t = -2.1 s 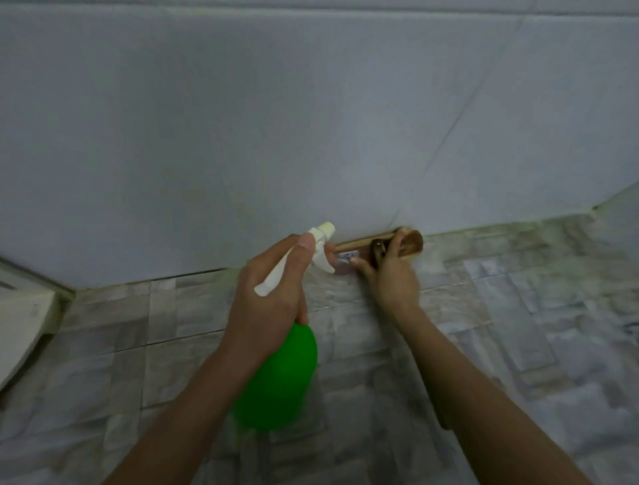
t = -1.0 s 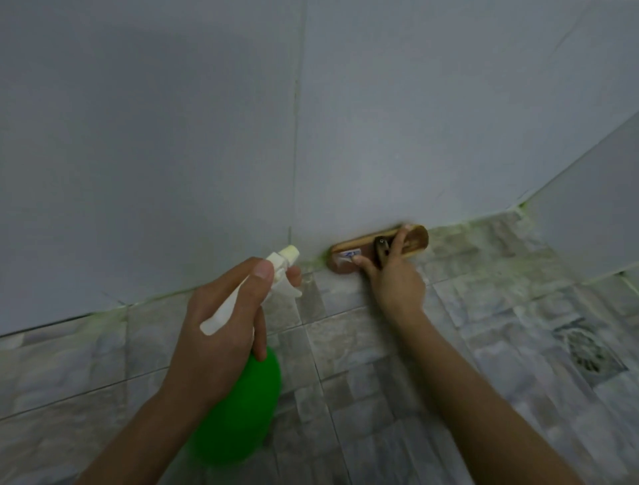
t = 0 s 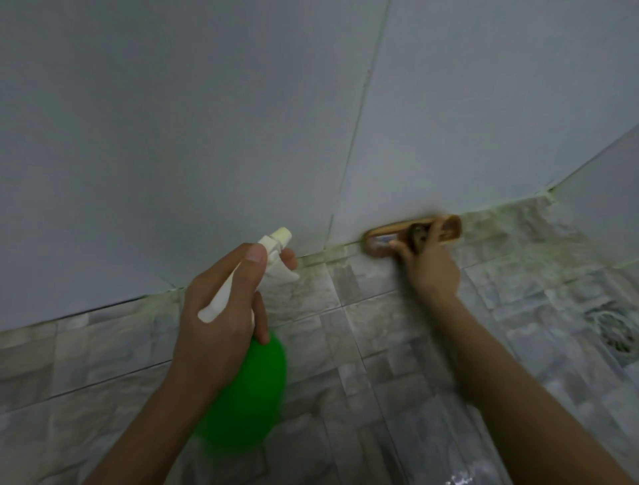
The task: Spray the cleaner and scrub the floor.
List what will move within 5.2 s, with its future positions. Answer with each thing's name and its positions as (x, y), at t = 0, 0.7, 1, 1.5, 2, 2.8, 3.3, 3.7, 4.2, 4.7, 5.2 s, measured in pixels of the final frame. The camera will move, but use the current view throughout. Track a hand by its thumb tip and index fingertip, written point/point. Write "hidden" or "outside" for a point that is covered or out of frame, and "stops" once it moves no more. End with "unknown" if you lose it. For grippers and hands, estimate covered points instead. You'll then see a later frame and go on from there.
green spray bottle with white trigger: (252, 372) (207, 377) (289, 320) (305, 349) (137, 449) outside outside outside outside outside outside
scrub brush with wooden handle: (414, 235) (404, 235) (459, 222) (418, 231) (359, 295) (274, 372) (218, 323) (175, 338) (113, 312) (116, 314) (174, 296)
left hand: (256, 248)/(297, 258) (234, 256)/(280, 266) (334, 195)/(362, 213) (344, 221)/(372, 245) (179, 282)/(241, 301) outside/(51, 316) outside outside outside outside outside
right hand: (396, 241)/(446, 218) (388, 241)/(437, 210) (442, 229)/(481, 204) (401, 237)/(446, 210) (334, 301)/(388, 266) (250, 383)/(310, 329) (194, 335)/(252, 289) (147, 352)/(211, 299) (85, 329)/(159, 283) (91, 331)/(160, 283) (156, 313)/(220, 273)

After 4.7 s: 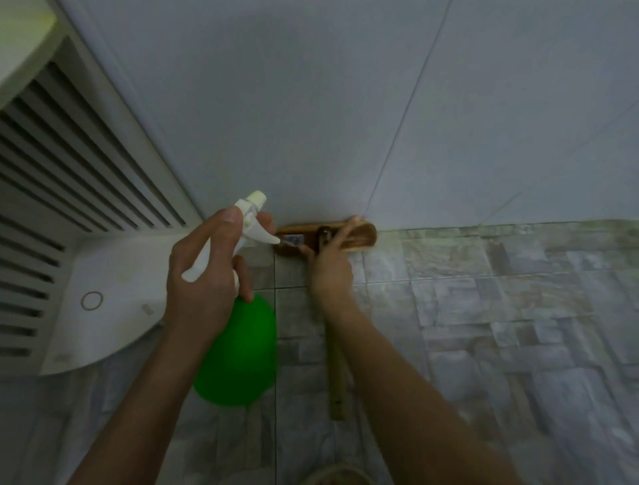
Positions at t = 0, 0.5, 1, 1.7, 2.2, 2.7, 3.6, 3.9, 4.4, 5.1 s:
green spray bottle with white trigger: (244, 334) (269, 336) (283, 318) (276, 322) (271, 355) (297, 343) (402, 356) (460, 369) (570, 385) outside
scrub brush with wooden handle: (324, 238) (367, 235) (356, 235) (365, 236) (360, 313) (390, 256) (474, 272) (513, 285) (634, 424) outside
left hand: (229, 203)/(263, 201) (253, 206)/(290, 201) (270, 194)/(304, 191) (259, 194)/(292, 192) (257, 226)/(293, 225) (291, 217)/(334, 219) (442, 245)/(451, 259) (546, 255)/(546, 275) (629, 258)/(637, 279) outside
right hand: (306, 247)/(360, 221) (352, 244)/(406, 224) (342, 244)/(395, 224) (349, 244)/(402, 220) (349, 321)/(392, 282) (373, 265)/(424, 239) (455, 279)/(500, 254) (554, 321)/(545, 279) outside outside

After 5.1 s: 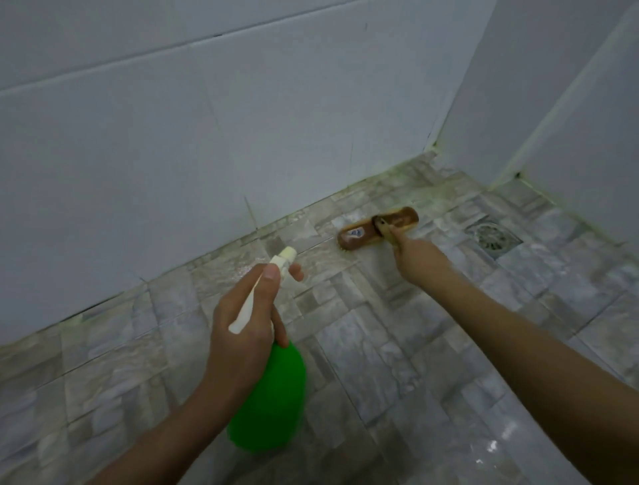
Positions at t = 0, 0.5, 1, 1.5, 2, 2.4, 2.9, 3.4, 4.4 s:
green spray bottle with white trigger: (277, 381) (352, 373) (390, 286) (408, 250) (436, 246) (451, 222) (439, 217) (435, 212) (434, 212)
scrub brush with wooden handle: (379, 226) (442, 255) (505, 271) (539, 263) (559, 262) (550, 200) (537, 196) (514, 184) (547, 200)
left hand: (268, 263)/(303, 270) (358, 215)/(395, 234) (414, 183)/(444, 192) (444, 162)/(459, 184) (466, 167)/(484, 183) (480, 150)/(506, 163) (464, 150)/(484, 165) (460, 145)/(485, 154) (457, 141)/(475, 158)
right hand: (397, 247)/(382, 224) (457, 281)/(444, 251) (513, 300)/(512, 267) (548, 288)/(548, 254) (564, 285)/(567, 255) (535, 219)/(560, 195) (524, 219)/(548, 190) (525, 213)/(535, 189) (552, 195)/(535, 201)

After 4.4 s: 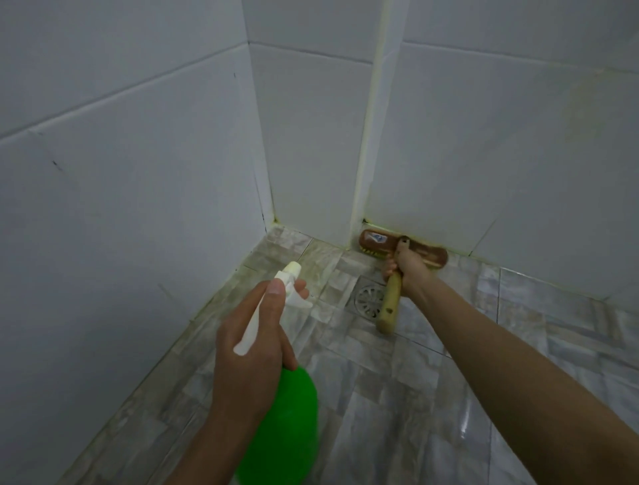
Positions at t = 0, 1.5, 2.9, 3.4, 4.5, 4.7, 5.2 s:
green spray bottle with white trigger: (289, 408) (280, 385) (278, 342) (282, 335) (275, 315) (282, 319) (284, 320)
scrub brush with wooden handle: (402, 248) (329, 257) (354, 250) (358, 252) (358, 261) (362, 244) (357, 259)
left hand: (272, 283)/(308, 286) (261, 275)/(292, 269) (268, 254)/(298, 259) (269, 247)/(296, 254) (258, 225)/(285, 224) (266, 231)/(293, 231) (266, 232)/(294, 237)
right hand: (403, 240)/(393, 254) (353, 237)/(385, 225) (361, 207)/(364, 218) (359, 217)/(362, 222) (359, 228)/(363, 232) (364, 208)/(366, 213) (361, 227)/(365, 231)

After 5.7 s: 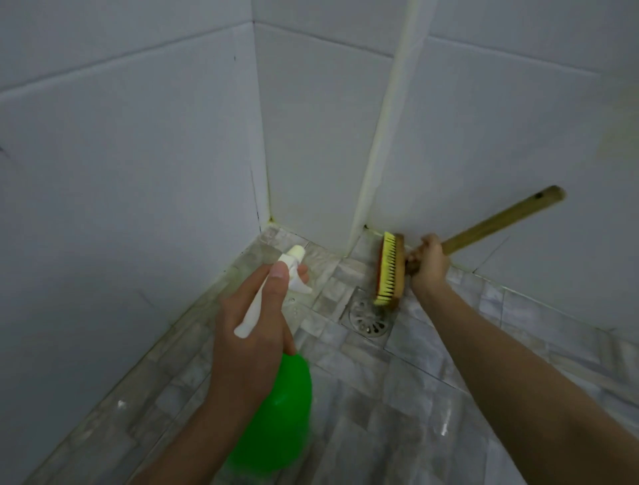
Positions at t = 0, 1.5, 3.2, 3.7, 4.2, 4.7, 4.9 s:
green spray bottle with white trigger: (283, 396) hidden (351, 304) (347, 290) (342, 285) (343, 293) (342, 292)
scrub brush with wooden handle: (398, 268) (477, 276) hidden (410, 243) (413, 245) (443, 259) (431, 255)
right hand: (421, 239)/(426, 250) (482, 249)/(490, 260) unknown

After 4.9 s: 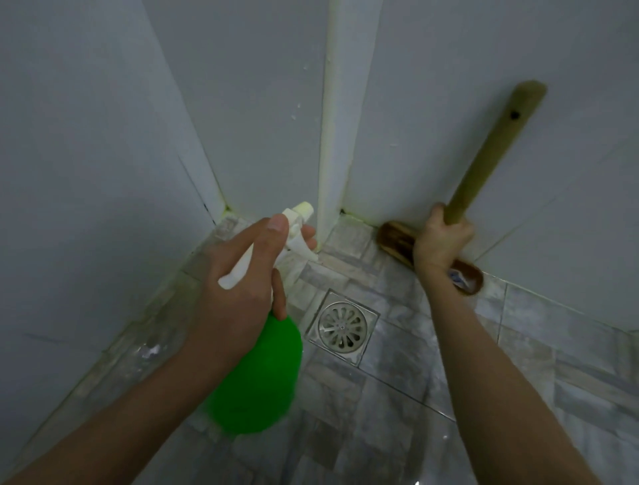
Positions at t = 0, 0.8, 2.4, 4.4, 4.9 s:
green spray bottle with white trigger: (266, 357) (252, 343) (274, 354) (342, 380) (366, 376)
scrub brush with wooden handle: (416, 253) (386, 238) (399, 245) hidden hidden
left hand: (278, 216)/(317, 230) (258, 212)/(301, 223) (283, 219)/(321, 233) (369, 247)/(360, 261) unknown
right hand: (435, 203)/(432, 220) (400, 195)/(402, 214) (412, 200)/(412, 217) unknown

